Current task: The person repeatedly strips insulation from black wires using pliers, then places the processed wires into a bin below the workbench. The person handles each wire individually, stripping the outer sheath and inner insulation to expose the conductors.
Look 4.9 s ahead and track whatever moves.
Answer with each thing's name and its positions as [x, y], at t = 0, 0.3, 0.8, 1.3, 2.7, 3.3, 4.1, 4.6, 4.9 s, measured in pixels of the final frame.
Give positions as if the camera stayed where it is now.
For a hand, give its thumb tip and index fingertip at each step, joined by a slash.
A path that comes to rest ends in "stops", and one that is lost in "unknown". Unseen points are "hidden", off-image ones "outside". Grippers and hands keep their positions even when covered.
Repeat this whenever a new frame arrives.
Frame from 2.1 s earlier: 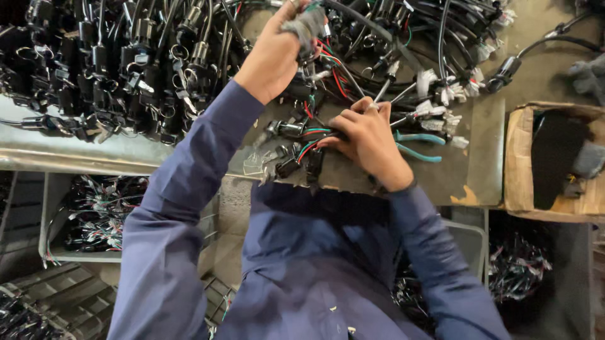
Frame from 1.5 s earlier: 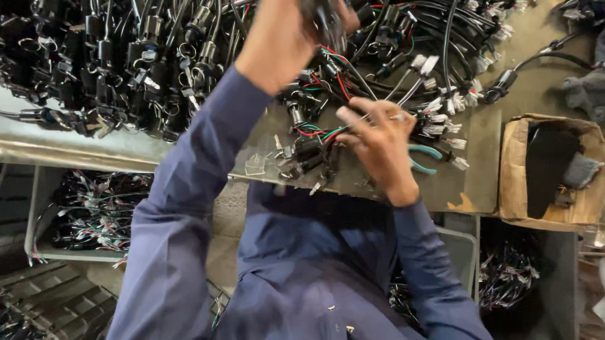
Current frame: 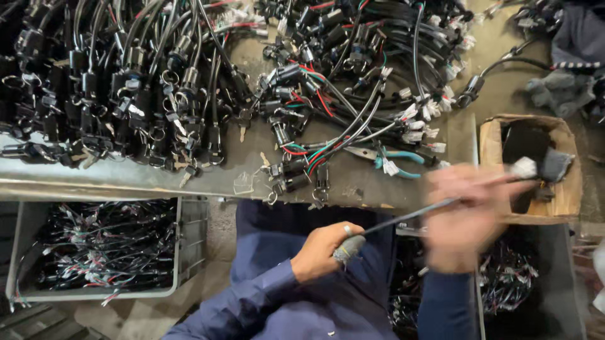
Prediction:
teal-handled needle-nose pliers: [383, 159] [383, 159] [383, 159] [383, 159] [383, 159] [385, 190] [351, 236] [346, 243] [343, 243]
key switch with black cable: [397, 220] [394, 205] [390, 223] [404, 235] [381, 212] [329, 152] [363, 217] [336, 204] [334, 206]
left hand: [358, 250]/[364, 237] [350, 242]/[353, 221] [346, 250]/[344, 228] [341, 257]/[356, 231] [358, 235]/[357, 214] [314, 185]/[313, 168] [328, 233]/[334, 218] [324, 244]/[324, 223] [325, 245]/[321, 237]
right hand: [493, 189]/[451, 201] [365, 227]/[366, 221] [354, 236]/[360, 228] [356, 240]/[360, 237] [355, 242]/[350, 228] [385, 201]/[399, 189] [364, 243]/[358, 220] [364, 261]/[353, 234] [364, 254]/[353, 233]

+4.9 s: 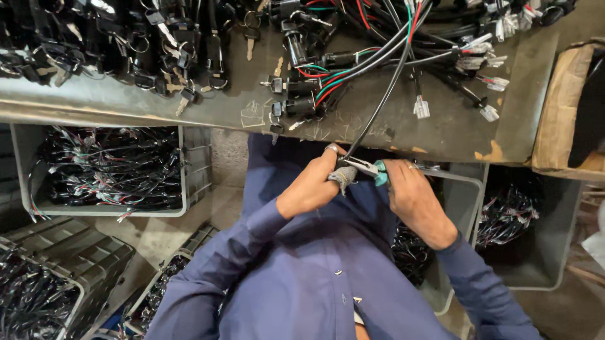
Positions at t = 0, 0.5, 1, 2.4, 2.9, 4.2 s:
teal-handled needle-nose pliers: [376, 171] [371, 174] [368, 177] [402, 120] [428, 96] [428, 96]
key switch with black cable: [301, 106] [301, 106] [301, 106] [307, 101] [365, 54] [423, 148]
left hand: [351, 170]/[347, 159] [347, 168]/[343, 157] [334, 172]/[333, 150] [295, 123]/[301, 92] [333, 111]/[338, 64] [368, 172]/[376, 139]
right hand: [393, 183]/[384, 159] [378, 188]/[370, 164] [372, 187]/[373, 173] [406, 143]/[416, 112] [388, 109]/[363, 90] [403, 160]/[408, 145]

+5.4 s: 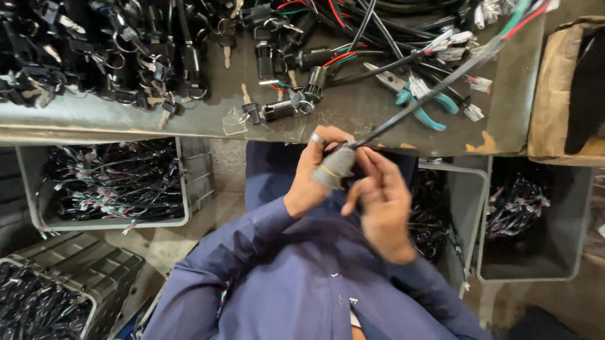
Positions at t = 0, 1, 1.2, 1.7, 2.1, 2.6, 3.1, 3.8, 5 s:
teal-handled needle-nose pliers: [408, 93] [408, 93] [408, 93] [417, 154] [376, 176] [379, 180] [368, 173] [362, 176] [382, 116]
key switch with black cable: [383, 129] [400, 166] [398, 168] [363, 117] [372, 137] [386, 158] [360, 122] [359, 125] hidden
left hand: [352, 159]/[347, 144] [371, 190]/[372, 166] [363, 178]/[361, 159] [335, 147]/[338, 142] [339, 162]/[349, 149] [345, 184]/[355, 157] [338, 174]/[338, 157] [323, 175]/[324, 153] [166, 66]/[123, 30]
right hand: [370, 175]/[374, 151] [366, 197]/[363, 182] [349, 187]/[351, 177] [390, 176]/[402, 161] [373, 194]/[373, 160] [381, 179]/[378, 156] [382, 185]/[373, 163] [368, 186]/[368, 172] [385, 146]/[396, 117]

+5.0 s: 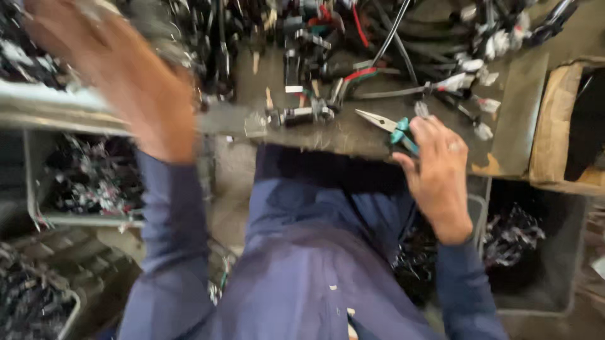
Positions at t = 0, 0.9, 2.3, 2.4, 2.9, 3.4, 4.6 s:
teal-handled needle-nose pliers: [399, 131] [450, 95] [450, 95] [450, 95] [450, 95] [450, 95] [473, 167]
key switch with black cable: [337, 92] [422, 167] [418, 169] [418, 167] [419, 173] [384, 150] [374, 123]
left hand: [200, 70]/[165, 34] [378, 194]/[387, 182] [365, 189]/[373, 158] [364, 188]/[372, 158] [353, 202]/[376, 171] [358, 168]/[359, 150] [349, 152]/[348, 144]
right hand: [398, 161]/[411, 133] [556, 57]/[534, 64] [386, 178]/[387, 167] [381, 177]/[384, 168] [372, 174]/[374, 169] [363, 197]/[366, 170] [453, 184]/[469, 168]

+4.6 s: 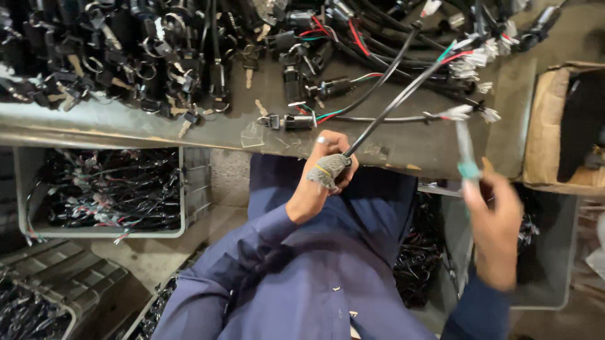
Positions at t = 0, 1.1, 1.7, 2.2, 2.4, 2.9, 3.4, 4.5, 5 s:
teal-handled needle-nose pliers: [468, 168] [376, 187] [371, 194] [369, 198] [366, 200] [373, 202] [405, 137] [439, 111] [439, 111]
key switch with black cable: [371, 128] [367, 141] [365, 144] [365, 142] [369, 148] [382, 173] [203, 68] hidden hidden
key switch with black cable: [302, 122] [302, 122] [302, 122] [302, 122] [302, 122] [302, 122] [302, 122] [425, 190] [417, 174]
left hand: [346, 157]/[346, 149] [350, 190]/[348, 170] [345, 190]/[339, 178] [331, 187]/[332, 166] [329, 194]/[333, 168] [354, 219]/[364, 183] [229, 112]/[221, 74] [381, 214]/[388, 198] [367, 199]/[376, 186]
right hand: [449, 187]/[464, 170] [387, 204]/[381, 179] [380, 205]/[372, 187] [369, 211]/[371, 197] [366, 215]/[364, 195] [358, 200]/[355, 185] [401, 159]/[415, 129] [532, 151]/[498, 167] [406, 182]/[391, 173]

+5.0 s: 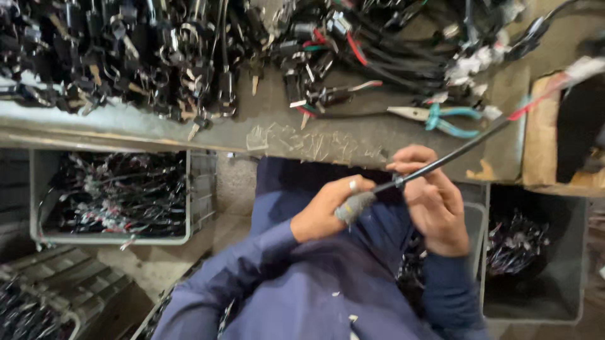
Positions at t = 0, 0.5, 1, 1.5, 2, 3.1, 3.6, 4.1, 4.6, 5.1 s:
teal-handled needle-nose pliers: [433, 117] [433, 117] [433, 117] [433, 117] [433, 117] [433, 117] [433, 117] [433, 117] [423, 189] [381, 198]
key switch with black cable: [411, 177] [416, 183] [416, 192] [440, 192] [400, 173] [378, 159] [391, 181] [402, 181] [362, 146] [396, 188]
left hand: [366, 204]/[374, 192] [362, 205]/[370, 178] [369, 209]/[375, 190] [416, 214]/[430, 196] [362, 203]/[367, 183] [356, 183]/[351, 161] [373, 206]/[372, 179] [360, 186]/[368, 175] [337, 166]/[342, 163] [358, 215]/[366, 187]
right hand: [401, 185]/[387, 177] [391, 202]/[389, 188] [475, 161]/[445, 162] [513, 153]/[483, 198] [383, 178]/[382, 171] [359, 203]/[359, 178] [367, 209]/[364, 192] [376, 197]/[378, 181] [401, 205]/[406, 191] [385, 205]/[378, 185]

